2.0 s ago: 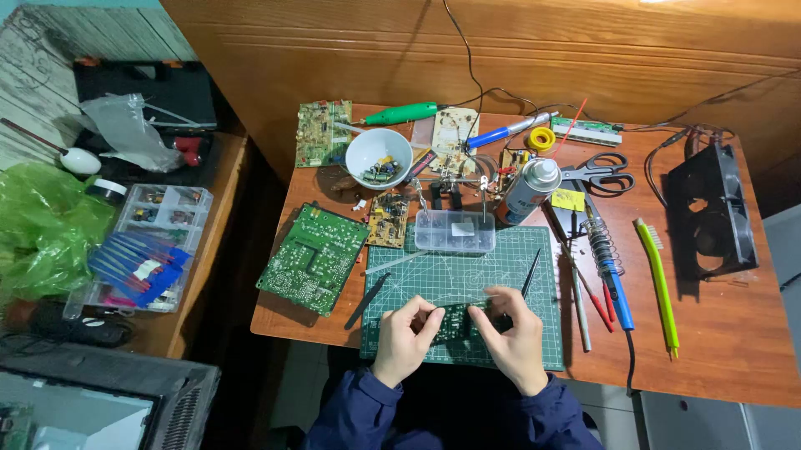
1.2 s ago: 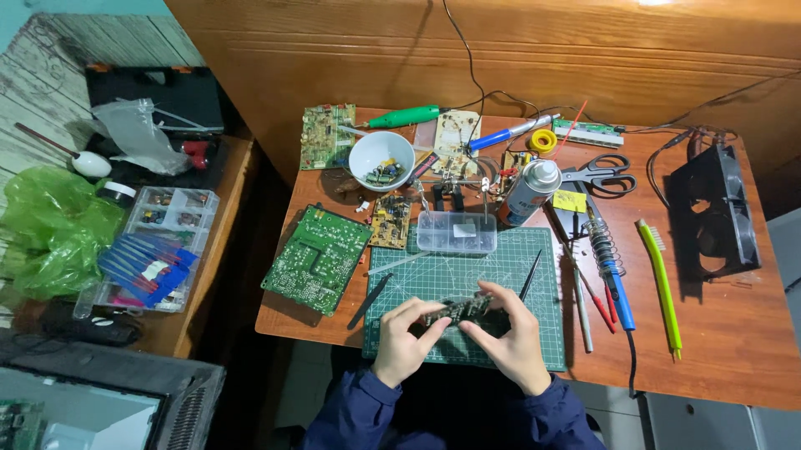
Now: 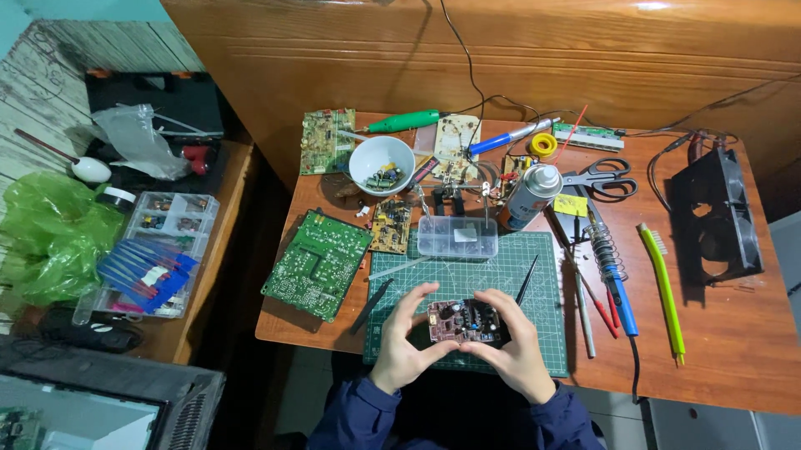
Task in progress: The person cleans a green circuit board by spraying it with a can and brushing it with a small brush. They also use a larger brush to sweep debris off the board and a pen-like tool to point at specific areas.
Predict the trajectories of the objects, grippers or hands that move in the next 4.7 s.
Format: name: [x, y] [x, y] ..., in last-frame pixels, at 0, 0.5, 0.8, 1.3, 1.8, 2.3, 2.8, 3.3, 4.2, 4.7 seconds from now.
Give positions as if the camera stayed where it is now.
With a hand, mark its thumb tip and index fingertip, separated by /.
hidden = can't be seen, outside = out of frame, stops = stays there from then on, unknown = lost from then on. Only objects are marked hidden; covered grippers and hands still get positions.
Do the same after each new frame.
dark brown circuit board: [463, 321] [455, 326] [456, 327] [454, 328] [452, 324] [447, 323] [446, 323] [447, 322] [449, 314] [451, 315]
left hand: [457, 343]/[434, 286] [447, 325]/[440, 286] [445, 325]/[445, 287] [444, 325]/[444, 285] [450, 326]/[446, 286] [449, 324]/[434, 280] [451, 324]/[436, 300] [450, 323]/[437, 303] [437, 310]/[436, 297] [434, 309]/[429, 288]
right hand: [461, 347]/[475, 294] [455, 355]/[471, 297] [453, 358]/[469, 299] [454, 358]/[468, 299] [454, 353]/[468, 299] [458, 342]/[476, 292] [462, 337]/[471, 298] [463, 333]/[471, 302] [472, 326]/[482, 298] [470, 327]/[480, 299]

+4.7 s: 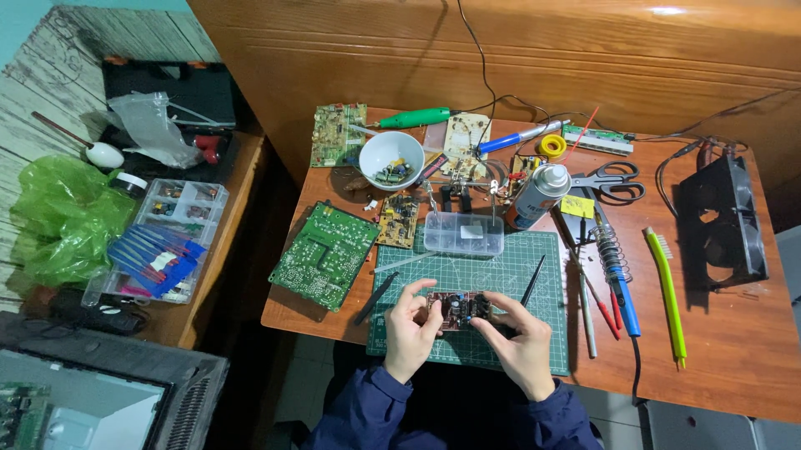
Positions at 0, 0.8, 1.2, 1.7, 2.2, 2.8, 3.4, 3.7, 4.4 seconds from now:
dark brown circuit board: [456, 310] [455, 301] [455, 301] [456, 301] [457, 302] [456, 303] [478, 293] stops
left hand: [438, 303]/[435, 282] [458, 325]/[438, 278] [455, 325]/[434, 281] [458, 326]/[436, 282] [458, 326]/[435, 283] [458, 325]/[436, 286] [401, 264]/[404, 240] [391, 251]/[404, 227] [382, 245]/[415, 219]
right hand: [474, 322]/[485, 295] [485, 315]/[504, 285] [497, 309]/[489, 316] [491, 312]/[488, 316] [498, 308]/[489, 316] [490, 312]/[492, 322] [511, 310]/[506, 319] stops

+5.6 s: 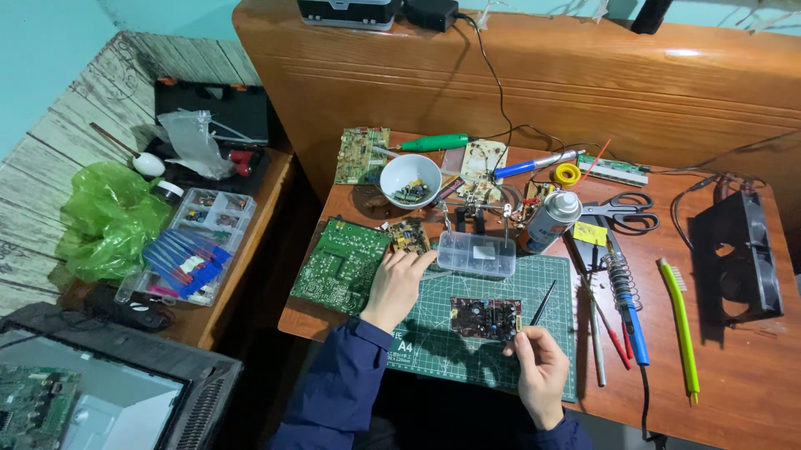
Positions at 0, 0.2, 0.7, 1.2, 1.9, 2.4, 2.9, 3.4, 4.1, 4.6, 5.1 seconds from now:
dark brown circuit board: [486, 319] [486, 320] [495, 319] [522, 337] [506, 324] [472, 315] [395, 254] [364, 216] stops
small green and yellow circuit board: [408, 238] [408, 240] [430, 268] [448, 284] [459, 301] [457, 316] [457, 316] [457, 316] [474, 320] [472, 326] [461, 311]
spray can with red straw: [549, 221] [549, 221] [549, 221] [549, 221] [549, 221] [549, 221] [549, 221] [549, 221] [549, 221] [552, 217] [571, 231]
left hand: [410, 270]/[433, 251] [413, 271]/[434, 251] [423, 304]/[442, 291] [426, 306]/[415, 287] [455, 327]/[446, 310] [438, 325]/[431, 294] [370, 263]/[374, 259] [345, 215]/[339, 213] [463, 347]/[454, 295] [460, 350]/[451, 287] [453, 339]/[441, 286]
right hand: [522, 334]/[513, 343] [522, 334]/[513, 344] [530, 333]/[519, 346] [553, 351]/[544, 354] [538, 339]/[527, 345] [512, 332]/[507, 336] [466, 342]/[467, 313] [426, 379]/[422, 347] [501, 332]/[505, 316] [535, 226]/[595, 206] [543, 230]/[599, 208]

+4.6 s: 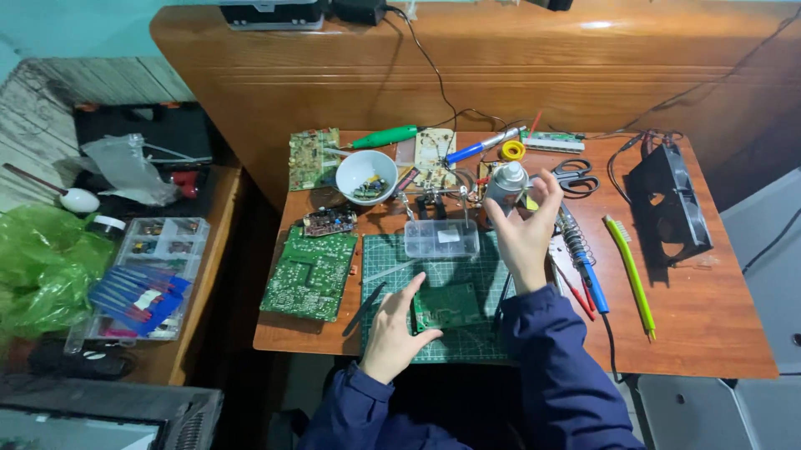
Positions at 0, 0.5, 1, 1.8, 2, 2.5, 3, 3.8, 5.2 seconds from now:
small green and yellow circuit board: [446, 306] [433, 295] [429, 287] [427, 285] stops
spray can with red straw: [504, 191] [522, 201] [491, 354] [496, 349] [507, 349] [513, 349] [509, 345] [513, 352] [511, 355]
left hand: [439, 333]/[420, 274] [430, 323]/[411, 274] [430, 312]/[409, 270] [427, 314]/[408, 274] [427, 313]/[408, 273] stops
right hand: [490, 202]/[540, 174] [498, 204]/[543, 175] [481, 356]/[491, 297] [472, 346]/[499, 290] [483, 348]/[501, 305] [487, 353]/[500, 314] [484, 350]/[499, 312] [489, 358]/[502, 320] [487, 361]/[500, 323]

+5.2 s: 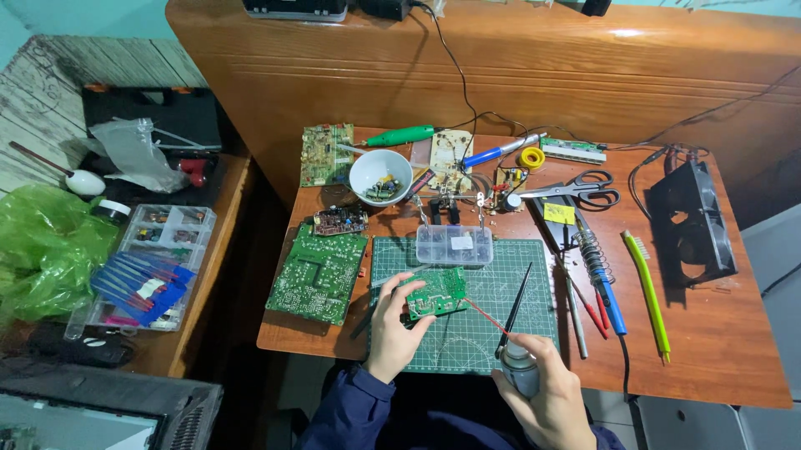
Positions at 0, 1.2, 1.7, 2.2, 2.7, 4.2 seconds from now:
small green and yellow circuit board: [436, 292] [440, 299] [437, 298] [437, 299] [438, 298] [457, 325]
spray can with red straw: [521, 370] [527, 238] [522, 203] stops
thin black brush: [514, 309] [514, 309] [514, 309] [514, 309] [516, 287] [541, 305]
left hand: [432, 317]/[424, 286] [436, 321]/[411, 273] [437, 321]/[413, 276] [435, 322]/[413, 277] [433, 323]/[414, 280] [435, 320]/[424, 259]
right hand: [497, 377]/[513, 338] [500, 243]/[540, 212] [503, 206]/[537, 178] [506, 285]/[514, 271] [512, 307]/[519, 281] [487, 328]/[508, 336]

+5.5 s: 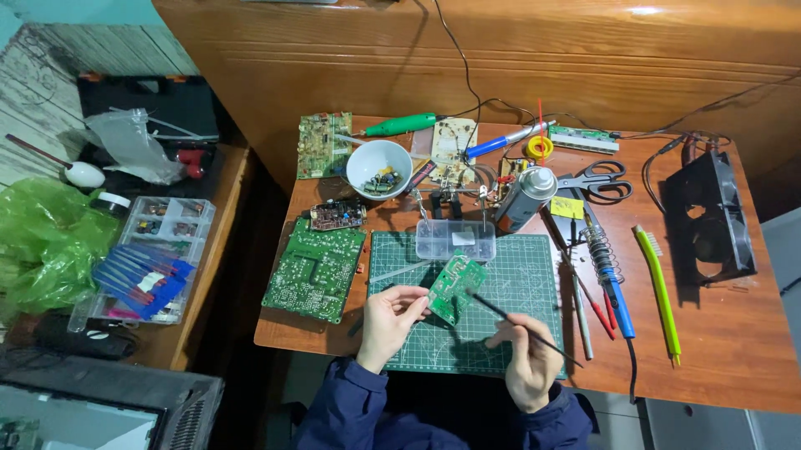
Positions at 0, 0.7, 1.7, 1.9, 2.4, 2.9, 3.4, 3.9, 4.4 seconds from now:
thin black brush: [523, 329] [506, 343] [492, 347] [490, 349] [499, 349] [490, 343] stops
left hand: [428, 300]/[430, 294] [422, 295]/[421, 280] [426, 296]/[422, 286] [426, 297]/[422, 286] [426, 297]/[422, 286] [427, 298]/[424, 289] [427, 299]/[424, 288] [427, 300]/[425, 289] [427, 301]/[423, 279]
right hand: [520, 327]/[513, 314] [496, 337]/[483, 325] [488, 342]/[472, 336] [483, 340]/[468, 335] [495, 341]/[480, 336] [484, 340]/[470, 332] [483, 341]/[470, 347] [485, 345]/[468, 332] [486, 339]/[473, 329]

